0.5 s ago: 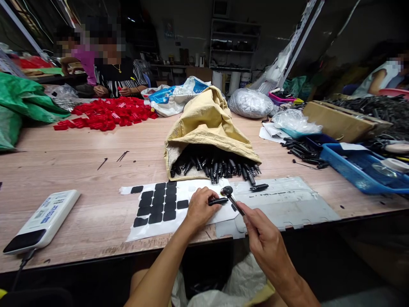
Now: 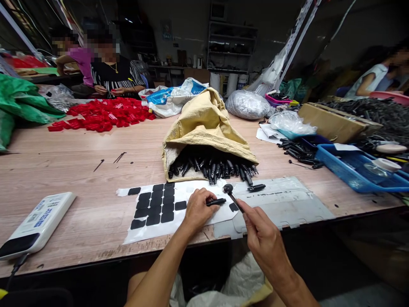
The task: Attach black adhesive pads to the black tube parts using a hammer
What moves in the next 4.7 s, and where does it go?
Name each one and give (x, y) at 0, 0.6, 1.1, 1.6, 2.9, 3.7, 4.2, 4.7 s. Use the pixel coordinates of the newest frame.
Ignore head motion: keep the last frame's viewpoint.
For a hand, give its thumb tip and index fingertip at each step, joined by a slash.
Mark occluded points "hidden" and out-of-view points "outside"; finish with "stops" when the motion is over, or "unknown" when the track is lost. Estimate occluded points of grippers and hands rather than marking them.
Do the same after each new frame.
small mallet with black handle: (247, 217) (264, 216) stops
black plastic tube part: (215, 202) (215, 198) (215, 200) (217, 204) (231, 280) hidden hidden hidden
left hand: (216, 206)/(217, 201) (214, 194)/(212, 206) (214, 194)/(212, 207) (217, 200)/(215, 209) (230, 284)/(231, 281) (185, 159)/(180, 155) (191, 172)/(189, 162) unknown
right hand: (248, 218)/(238, 201) (257, 208)/(249, 198) (242, 204)/(240, 194) (219, 203)/(223, 210) (240, 196)/(239, 194) stops

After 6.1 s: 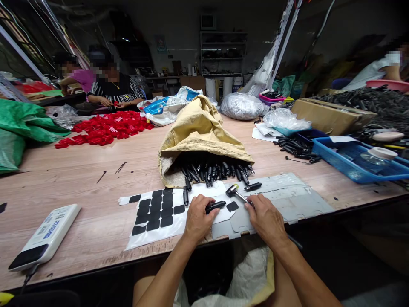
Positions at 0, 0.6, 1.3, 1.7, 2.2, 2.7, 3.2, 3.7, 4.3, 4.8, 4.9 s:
small mallet with black handle: (262, 216) (245, 226) (247, 225) (266, 223) stops
black plastic tube part: (215, 206) (213, 208) (215, 207) (215, 207) (218, 210) (217, 210) (219, 209) stops
left hand: (216, 209)/(217, 203) (216, 211)/(218, 204) (217, 210)/(218, 206) (212, 212)/(216, 206) (216, 213)/(219, 209) (217, 212)/(218, 210) (215, 208)/(217, 209) (215, 210)/(218, 210) stops
right hand: (249, 204)/(248, 202) (244, 219)/(234, 207) (246, 220)/(236, 205) (254, 211)/(249, 202) (225, 214)/(224, 205) (223, 212)/(225, 215) (222, 212)/(225, 213) (222, 215)/(225, 215) (223, 215)/(228, 221) (221, 218)/(223, 215) (221, 219)/(224, 214)

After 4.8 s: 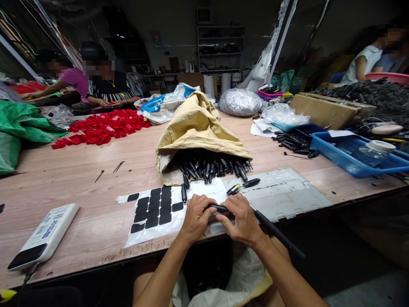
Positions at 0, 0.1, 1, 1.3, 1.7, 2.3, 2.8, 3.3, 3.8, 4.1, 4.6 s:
small mallet with black handle: (264, 219) (264, 219) (264, 219) (264, 219) (264, 219) (264, 219) (264, 219) (264, 219) (264, 219) (256, 213) (250, 216)
black plastic tube part: (218, 208) (218, 208) (219, 213) (219, 213) (221, 216) (216, 274) hidden hidden hidden hidden hidden
black plastic tube part: (183, 194) (183, 194) (183, 194) (183, 194) (183, 194) (183, 194) (183, 197) (209, 201) stops
left hand: (214, 208)/(218, 208) (214, 208)/(218, 208) (215, 211)/(218, 213) (217, 213)/(219, 215) (220, 218)/(221, 219) (211, 281)/(218, 265) (179, 200)/(189, 196) (212, 204)/(212, 200) stops
right hand: (219, 215)/(221, 212) (219, 215)/(221, 210) (219, 217)/(225, 220) (221, 216)/(226, 221) (227, 215)/(226, 222) (223, 220)/(224, 223) (223, 217)/(225, 222) (223, 217)/(225, 223) (221, 218)/(224, 223) (241, 202)/(241, 198) (245, 207)/(240, 205)

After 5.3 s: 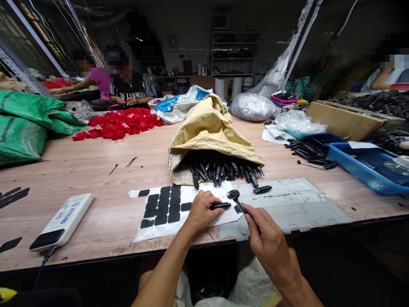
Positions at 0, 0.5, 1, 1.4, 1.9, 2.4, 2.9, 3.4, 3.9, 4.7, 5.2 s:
small mallet with black handle: (253, 222) (273, 221) (271, 220) (271, 220) (272, 220) (272, 220) (272, 219) (272, 220) (271, 219) (248, 218) (245, 220)
black plastic tube part: (220, 206) (219, 207) (220, 204) (220, 201) (219, 201) (221, 203) (229, 277) hidden hidden hidden hidden
black plastic tube part: (196, 182) (196, 182) (196, 182) (196, 182) (196, 182) (196, 182) (196, 182) (196, 184) (217, 203) stops
left hand: (222, 209)/(223, 205) (220, 210)/(222, 206) (222, 202)/(222, 206) (218, 195)/(218, 209) (218, 195)/(218, 209) (221, 199)/(220, 210) (231, 281)/(230, 270) (190, 189)/(200, 184) (226, 209)/(223, 200) (219, 208)/(216, 194) (219, 208)/(218, 198)
right hand: (248, 218)/(241, 207) (257, 207)/(253, 201) (257, 206)/(252, 198) (256, 206)/(253, 199) (257, 206)/(253, 199) (256, 206)/(252, 199) (255, 205)/(253, 199) (255, 205)/(252, 198) (255, 205)/(252, 198) (240, 210)/(233, 199) (241, 210)/(233, 200)

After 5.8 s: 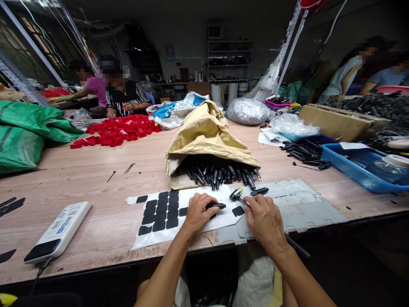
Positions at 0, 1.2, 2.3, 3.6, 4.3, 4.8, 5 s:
small mallet with black handle: (266, 222) (270, 223) (270, 223) (251, 225) (252, 229) (267, 222) (266, 221)
black plastic tube part: hidden hidden (201, 178) (219, 206) stops
left hand: (218, 209)/(219, 206) (218, 207)/(220, 206) (199, 187)/(204, 179) (223, 211)/(222, 205) (221, 210)/(221, 207) (218, 201)/(218, 210) (218, 200)/(216, 212)
right hand: (246, 206)/(242, 200) (230, 210)/(227, 200) (235, 204)/(231, 204) (243, 211)/(236, 202) (242, 215)/(233, 201) (250, 204)/(245, 199) (249, 205)/(245, 198)

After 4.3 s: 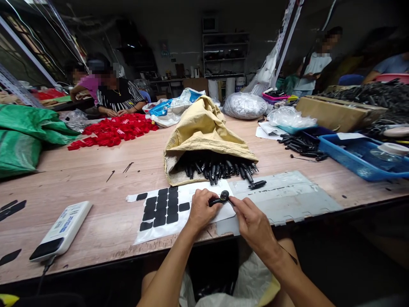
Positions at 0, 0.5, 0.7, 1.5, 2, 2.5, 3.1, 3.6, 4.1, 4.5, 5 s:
small mallet with black handle: (251, 220) (266, 213) (265, 212) (267, 212) (272, 214) (269, 213) (255, 209) (246, 217) (249, 222) (265, 213) (268, 213)
black plastic tube part: (258, 184) (258, 184) (258, 184) (258, 184) (260, 183) (240, 177) (217, 200) stops
left hand: (220, 203)/(220, 200) (217, 195)/(218, 203) (217, 194)/(216, 205) (230, 245)/(231, 238) (267, 188)/(259, 182) (240, 183)/(241, 179) (220, 204)/(218, 199) (219, 206)/(218, 201) (218, 206)/(217, 201) (218, 201)/(219, 200) (217, 201)/(219, 202)
right hand: (241, 207)/(232, 194) (248, 197)/(243, 192) (248, 198)/(243, 191) (247, 198)/(243, 191) (248, 200)/(245, 198) (246, 200)/(243, 197) (245, 198)/(239, 190) (233, 205)/(224, 195) (238, 206)/(230, 196) (248, 198)/(242, 192) (221, 204)/(222, 206)

